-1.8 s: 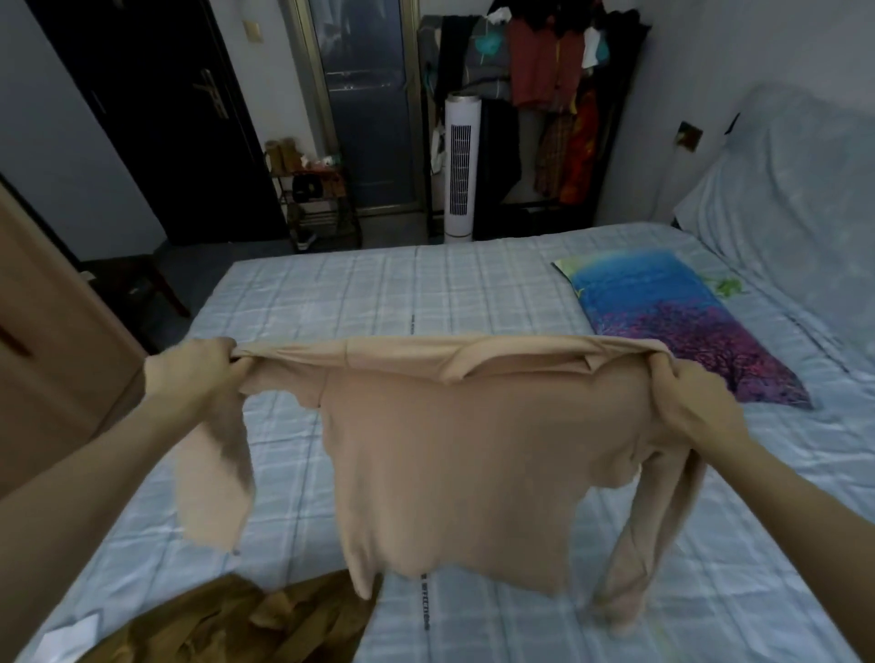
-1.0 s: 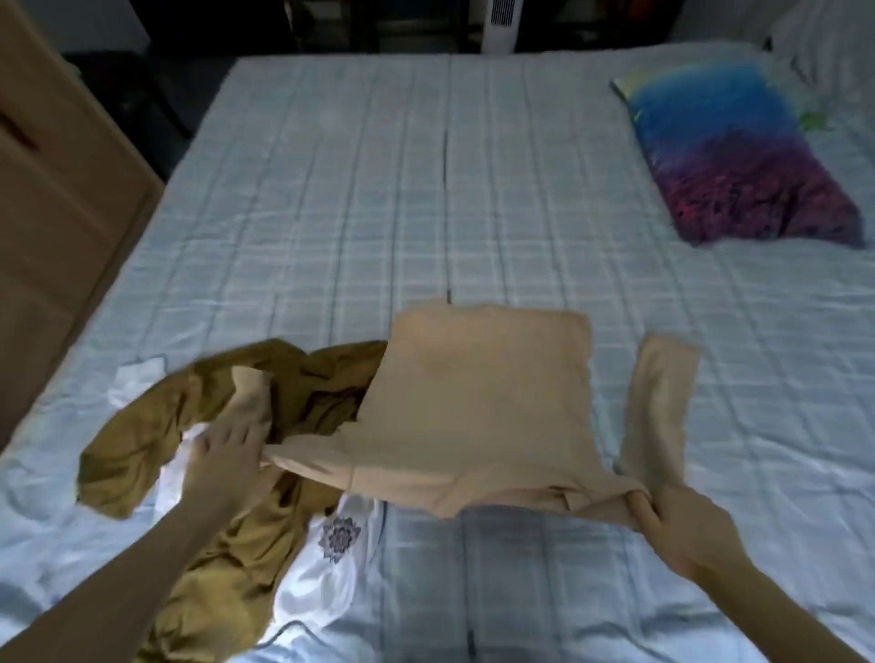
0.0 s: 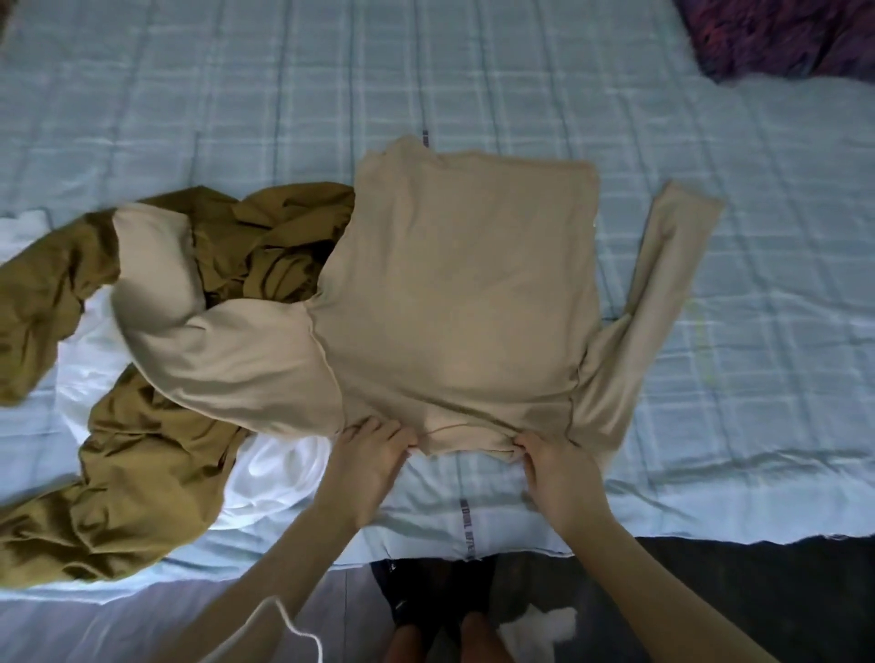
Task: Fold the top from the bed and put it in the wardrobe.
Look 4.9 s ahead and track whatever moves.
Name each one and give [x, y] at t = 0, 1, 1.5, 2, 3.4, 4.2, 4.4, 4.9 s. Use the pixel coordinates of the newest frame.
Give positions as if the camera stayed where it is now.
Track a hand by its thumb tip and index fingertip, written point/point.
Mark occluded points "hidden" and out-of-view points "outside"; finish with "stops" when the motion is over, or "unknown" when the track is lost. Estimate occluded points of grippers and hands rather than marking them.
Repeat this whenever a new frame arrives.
beige long-sleeved top: [462, 303] [466, 319] [456, 309] [473, 306] [476, 329] [475, 328] [472, 334] [471, 326]
left hand: [405, 456]/[408, 458] [568, 419]/[560, 349] [593, 436]/[554, 350] [599, 439]/[558, 349] [359, 410]/[369, 389] [343, 436]/[377, 415] [323, 437]/[340, 416] [310, 460]/[330, 431]
right hand: [532, 485]/[521, 462] [577, 448]/[566, 441] [674, 276]/[703, 273] [721, 266]/[703, 260] [641, 424]/[648, 395] [585, 462]/[593, 447] [638, 529]/[591, 442] [406, 459]/[387, 403]

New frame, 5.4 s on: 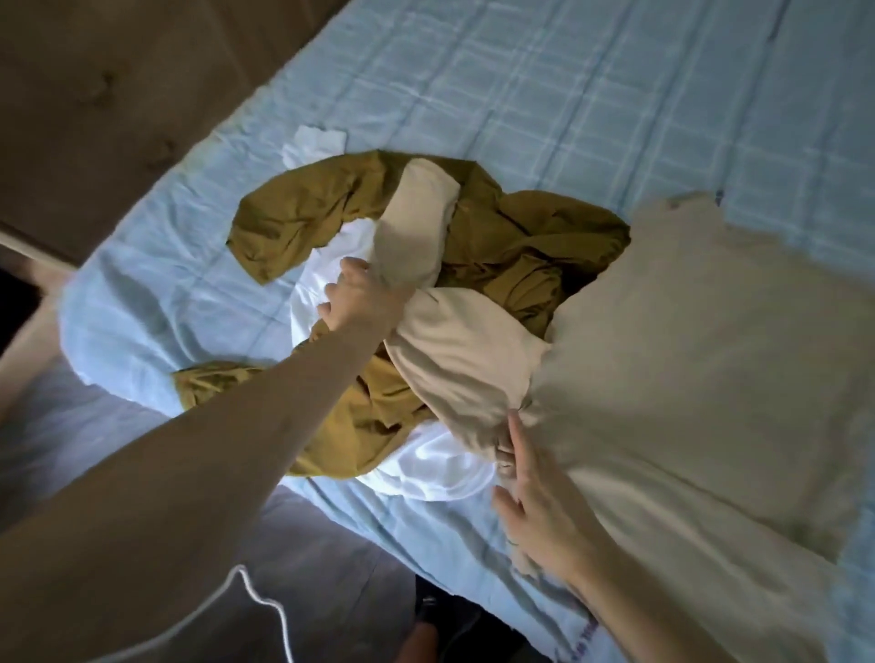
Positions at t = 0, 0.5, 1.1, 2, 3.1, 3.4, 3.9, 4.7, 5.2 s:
beige long-sleeved top: [684, 417] [710, 433] [718, 450] [702, 447] [720, 422] [713, 415] [706, 409] [703, 529] [714, 476]
left hand: [402, 283]/[365, 274] [569, 296]/[600, 265] [634, 504]/[672, 490] [529, 458]/[552, 401] [579, 505]/[553, 494] [558, 494]/[573, 496] [490, 478]/[534, 464] [520, 574]/[538, 598] [592, 410]/[598, 431]
right hand: [493, 482]/[512, 409] [604, 392]/[602, 369] [808, 595]/[818, 541] outside [744, 621]/[723, 614] [721, 609]/[725, 597] outside/[724, 597] outside [871, 555]/[836, 550]

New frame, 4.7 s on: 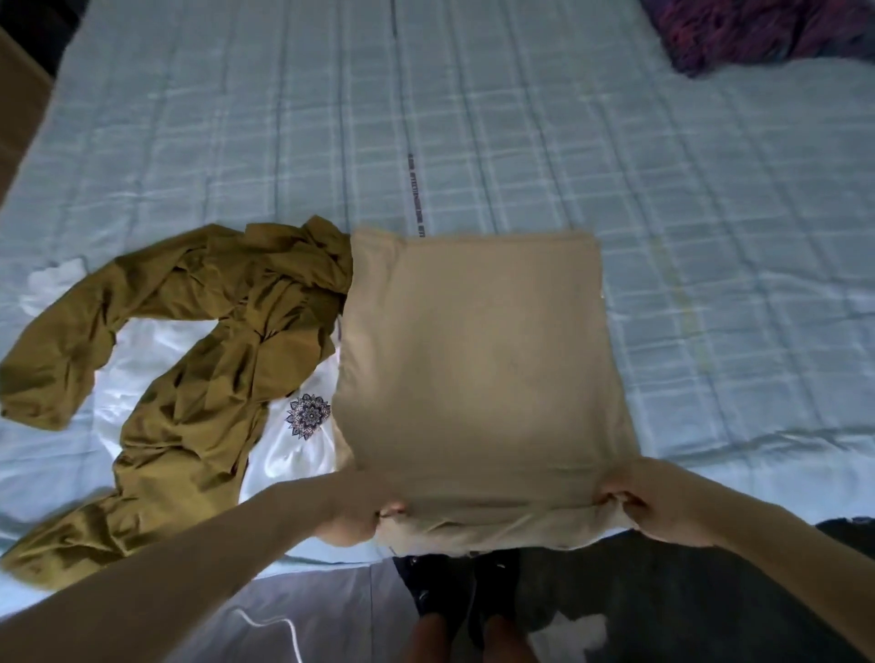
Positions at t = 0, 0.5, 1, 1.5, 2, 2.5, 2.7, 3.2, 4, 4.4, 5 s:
beige long-sleeved top: [481, 390] [482, 350] [477, 343] [477, 346] [477, 319] [481, 282] [483, 279] [478, 284] [475, 283] [483, 281] [473, 282]
left hand: [371, 507]/[404, 516] [380, 358]/[397, 370] [411, 403]/[422, 373] [380, 471]/[395, 419] [368, 375]/[387, 376] [375, 244]/[381, 223] [432, 280]/[439, 252] [443, 276]/[444, 247] [440, 278]/[445, 245] [434, 278]/[438, 244] [533, 270]/[533, 245]
right hand: [619, 494]/[585, 498] [587, 338]/[579, 348] [551, 372]/[553, 355] [580, 444]/[568, 389] [590, 354]/[591, 357] [589, 233]/[589, 222] [558, 249]/[566, 234] [514, 268]/[529, 239] [514, 266]/[529, 236] [549, 258]/[541, 235] [568, 261]/[564, 238]

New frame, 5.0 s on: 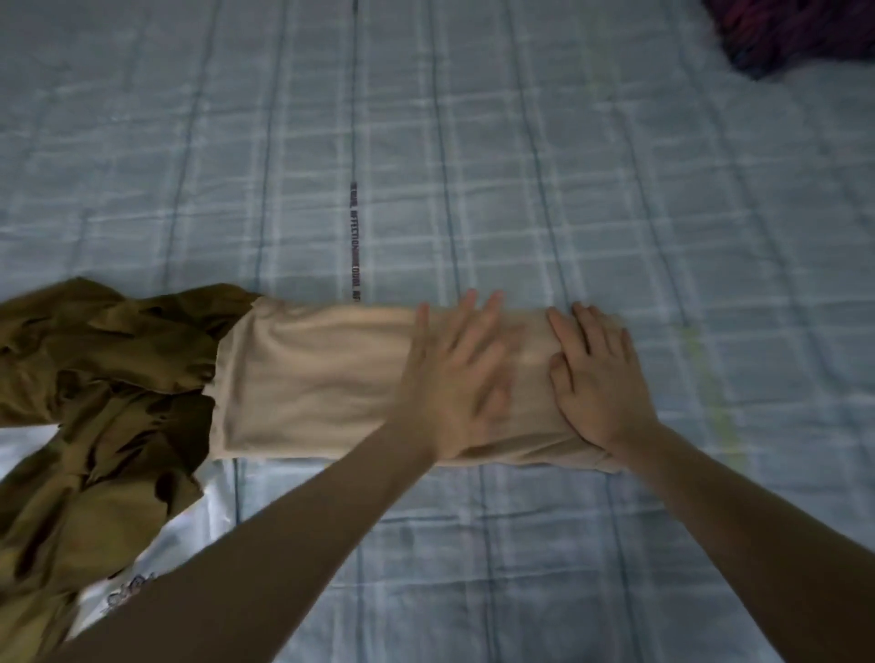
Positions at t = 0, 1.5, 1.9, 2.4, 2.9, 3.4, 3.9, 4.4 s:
beige long-sleeved top: [417, 385] [460, 399] [386, 392] [385, 392] [393, 390] [391, 375] [391, 358] hidden
left hand: [500, 385]/[505, 339] [412, 388]/[411, 351] [353, 374]/[340, 349] [334, 436]/[345, 371] [358, 365]/[368, 318] [349, 469]/[408, 408] [317, 434]/[373, 384] unknown
right hand: [558, 359]/[557, 317] [534, 307]/[534, 310] [355, 265]/[363, 285] [413, 369]/[430, 313] [415, 367]/[425, 310] [457, 477]/[459, 427] [470, 394]/[453, 368] unknown

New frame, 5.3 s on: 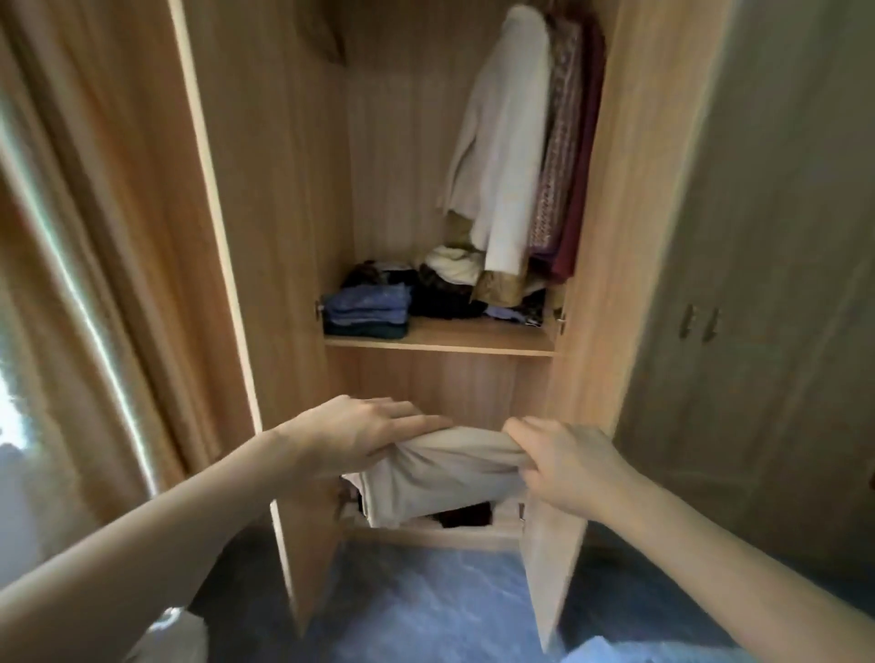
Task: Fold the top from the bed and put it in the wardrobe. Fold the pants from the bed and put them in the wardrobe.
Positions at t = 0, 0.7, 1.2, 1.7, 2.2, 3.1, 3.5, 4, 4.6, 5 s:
beige long-sleeved top: [437, 472] [438, 344] [437, 318] [446, 324] stops
left hand: [397, 439]/[452, 413] [410, 323]/[442, 308] [413, 307]/[439, 293] [427, 345]/[442, 335] [449, 332]/[448, 323] [447, 325]/[446, 317] [464, 328]/[460, 327] [492, 357]/[490, 345] [525, 371]/[528, 352] [520, 413]/[534, 394]
right hand: [520, 458]/[517, 450] [482, 332]/[478, 331] [471, 307]/[464, 305] [468, 343]/[461, 329] [452, 330]/[457, 328] [453, 325]/[465, 313] [475, 326]/[489, 307] [509, 363]/[523, 344] [531, 381]/[552, 359] [532, 408]/[562, 390]

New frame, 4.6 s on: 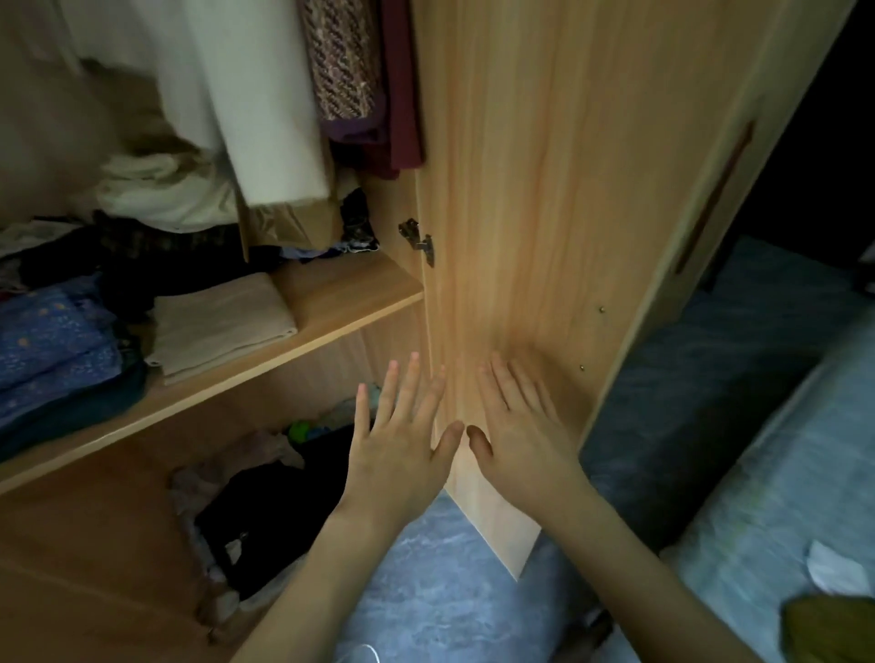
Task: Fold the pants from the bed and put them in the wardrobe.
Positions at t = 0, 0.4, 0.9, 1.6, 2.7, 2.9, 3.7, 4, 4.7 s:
olive-brown pants: [831, 629] [831, 629] [831, 629] [831, 629] [831, 629] [831, 629] outside outside hidden
left hand: [454, 422]/[436, 369] [509, 551]/[504, 476] outside unknown
right hand: [469, 429]/[484, 365] [538, 544]/[578, 471] outside unknown

